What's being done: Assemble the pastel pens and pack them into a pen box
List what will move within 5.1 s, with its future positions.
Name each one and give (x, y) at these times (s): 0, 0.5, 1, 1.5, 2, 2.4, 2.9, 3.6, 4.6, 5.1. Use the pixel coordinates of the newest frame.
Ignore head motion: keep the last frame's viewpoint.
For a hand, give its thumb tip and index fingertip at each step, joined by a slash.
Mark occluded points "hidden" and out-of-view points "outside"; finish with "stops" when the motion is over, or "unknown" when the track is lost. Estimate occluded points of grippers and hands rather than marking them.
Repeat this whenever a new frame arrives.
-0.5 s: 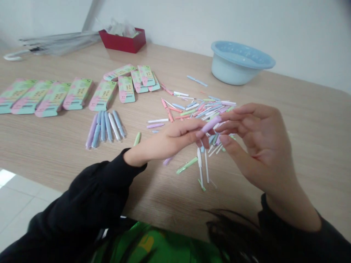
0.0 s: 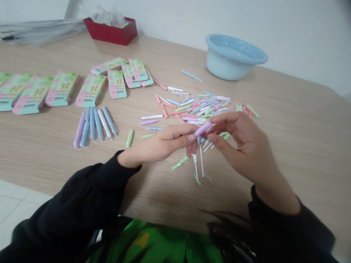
purple pen barrel: (203, 129) (180, 136) (184, 146) (190, 151) (191, 151) (187, 156) (187, 153) (179, 157) (180, 147) (181, 143)
white pen refill: (201, 160) (202, 161) (214, 158) (225, 133) (216, 137) (215, 142) (216, 142) (208, 135) (201, 144) hidden
left hand: (200, 137)/(197, 151) (179, 142)/(182, 147) (185, 150)/(185, 157) (189, 156)/(188, 165) (189, 156)/(188, 166) (187, 157)/(193, 163) (186, 155)/(192, 163) (185, 153)/(191, 163) (180, 150)/(182, 150) (190, 144)/(184, 145)
right hand: (212, 136)/(215, 126) (200, 160)/(208, 167) (211, 153)/(213, 158) (219, 132)/(212, 133) (208, 140)/(199, 141) (204, 146)/(196, 146) (202, 147)/(195, 147) (205, 135)/(201, 137) (202, 144)/(201, 143) (188, 150)/(183, 153)

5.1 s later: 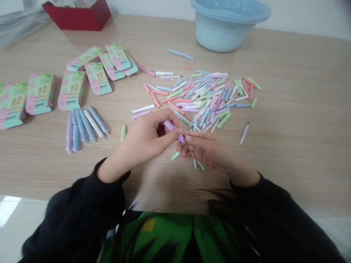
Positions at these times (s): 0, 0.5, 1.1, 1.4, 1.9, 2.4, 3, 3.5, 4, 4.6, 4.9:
purple pen barrel: (174, 131) (159, 127) (163, 125) (164, 127) (170, 136) (170, 141) (170, 141) (169, 141) (174, 142) stops
white pen refill: hidden hidden hidden hidden (204, 136) (204, 136) (200, 131) (191, 120) (185, 136) stops
small metal spring: hidden hidden (239, 162) (239, 162) (239, 162) (231, 147) hidden hidden (207, 132) stops
left hand: (183, 131)/(178, 134) (167, 122)/(162, 126) (169, 131)/(170, 130) (170, 132)/(172, 131) (170, 136)/(178, 135) (177, 142)/(181, 144) stops
right hand: (183, 138)/(179, 142) (186, 139)/(183, 138) (187, 141)/(182, 141) (187, 142)/(178, 139) (240, 158)/(238, 153) (231, 151)/(234, 155) (205, 135)/(208, 138) (224, 138)/(213, 129) (205, 142)/(191, 157) (199, 144)/(184, 155) (198, 142)/(185, 155)

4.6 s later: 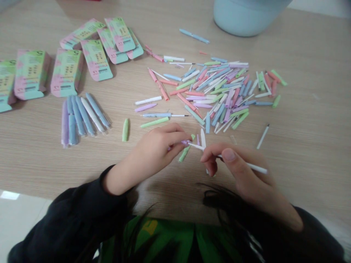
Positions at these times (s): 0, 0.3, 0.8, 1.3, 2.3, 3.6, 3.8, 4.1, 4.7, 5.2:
purple pen barrel: (185, 142) (185, 143) (187, 140) (187, 138) (171, 122) (177, 124) (180, 126) (182, 128) (190, 139) (191, 140)
white pen refill: (228, 158) (227, 156) (231, 152) (231, 145) (249, 144) (229, 147) (271, 143) hidden hidden (258, 157)
left hand: (186, 143)/(192, 144) (186, 142)/(192, 142) (189, 142)/(187, 144) (187, 139)/(183, 145) (165, 116)/(170, 113) (180, 129)/(178, 123) (181, 132)/(182, 127) (187, 134)/(189, 125) (192, 141)/(194, 137) (193, 141)/(192, 140)
right hand: (221, 152)/(200, 164) (219, 150)/(202, 163) (212, 139)/(205, 162) (209, 130)/(206, 154) (230, 135)/(215, 141) (219, 147)/(211, 148) (244, 142)/(234, 137) (247, 147)/(227, 148) (233, 150)/(214, 157) (236, 150)/(217, 160)

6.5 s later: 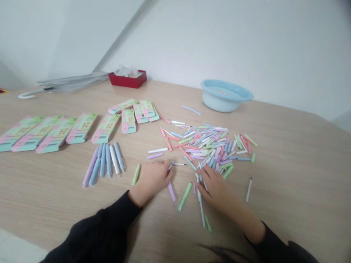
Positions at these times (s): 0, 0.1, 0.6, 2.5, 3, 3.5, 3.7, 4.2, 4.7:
white pen barrel: (178, 123) (178, 123) (178, 123) (147, 174) (161, 167) (172, 167) (177, 172) (177, 177) (168, 174)
small white pen plunger: hidden hidden hidden (188, 123) (193, 137) (208, 182) (193, 188) (190, 188) (189, 186)
left hand: (170, 168)/(167, 170) (172, 169)/(169, 168) (172, 178)/(173, 164) (153, 155)/(161, 166) (157, 157)/(162, 164) (168, 167)/(168, 175) (174, 172)/(170, 185) (178, 173)/(177, 183) (175, 172)/(176, 178)
right hand: (198, 183)/(195, 175) (197, 183)/(194, 176) (203, 145)/(201, 148) (188, 122)/(186, 124) unknown

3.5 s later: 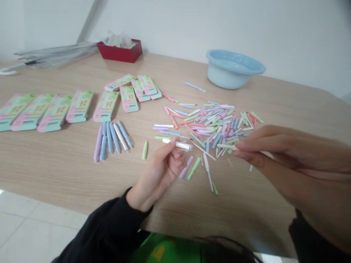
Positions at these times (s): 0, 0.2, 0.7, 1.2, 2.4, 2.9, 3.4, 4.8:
white pen barrel: (178, 144) (183, 148) (183, 153) (175, 150) (171, 164) (176, 168) (179, 168) (183, 171)
small white pen plunger: (228, 147) (209, 155) (204, 156) (201, 155) (189, 155) (200, 164) (202, 165) hidden
small metal spring: (230, 162) hidden hidden hidden (229, 164) (209, 167) (207, 166) hidden
left hand: (178, 139)/(180, 146) (184, 144)/(183, 155) (189, 145)/(188, 154) (186, 144)/(187, 149) (192, 157)/(195, 168) (198, 163)/(201, 165) (200, 165)/(201, 168) (204, 173)/(196, 176)
right hand: (239, 153)/(234, 157) (221, 159)/(216, 162) (207, 160)/(200, 160) (207, 159)/(197, 156) (231, 159)/(231, 162) (214, 165)/(213, 167) (211, 165)/(203, 164) (203, 175)/(195, 175)

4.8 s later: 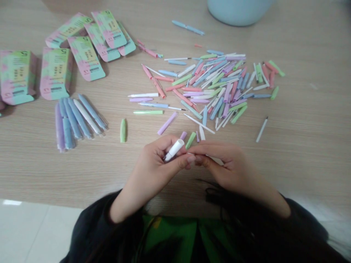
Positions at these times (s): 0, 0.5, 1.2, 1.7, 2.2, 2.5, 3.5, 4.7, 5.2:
white pen barrel: (174, 150) (168, 148) (192, 149) (160, 138) (160, 138) (161, 136) (191, 149) (167, 139) (150, 126)
small white pen plunger: hidden (214, 138) (202, 130) (199, 129) hidden hidden (205, 141) hidden hidden
left hand: (195, 157)/(185, 161) (172, 121)/(185, 142) (200, 156)/(198, 167) (184, 141)/(177, 154) (182, 141)/(178, 145) (189, 146)/(176, 133) (191, 150)/(202, 156) (170, 123)/(187, 140) (146, 116)/(156, 123)
right hand: (194, 159)/(183, 160) (209, 140)/(203, 144) (199, 140)/(203, 132) (196, 138)/(197, 134) (177, 153)/(178, 151) (173, 158)/(163, 144) (200, 147)/(196, 136) (202, 130)/(196, 127) unknown

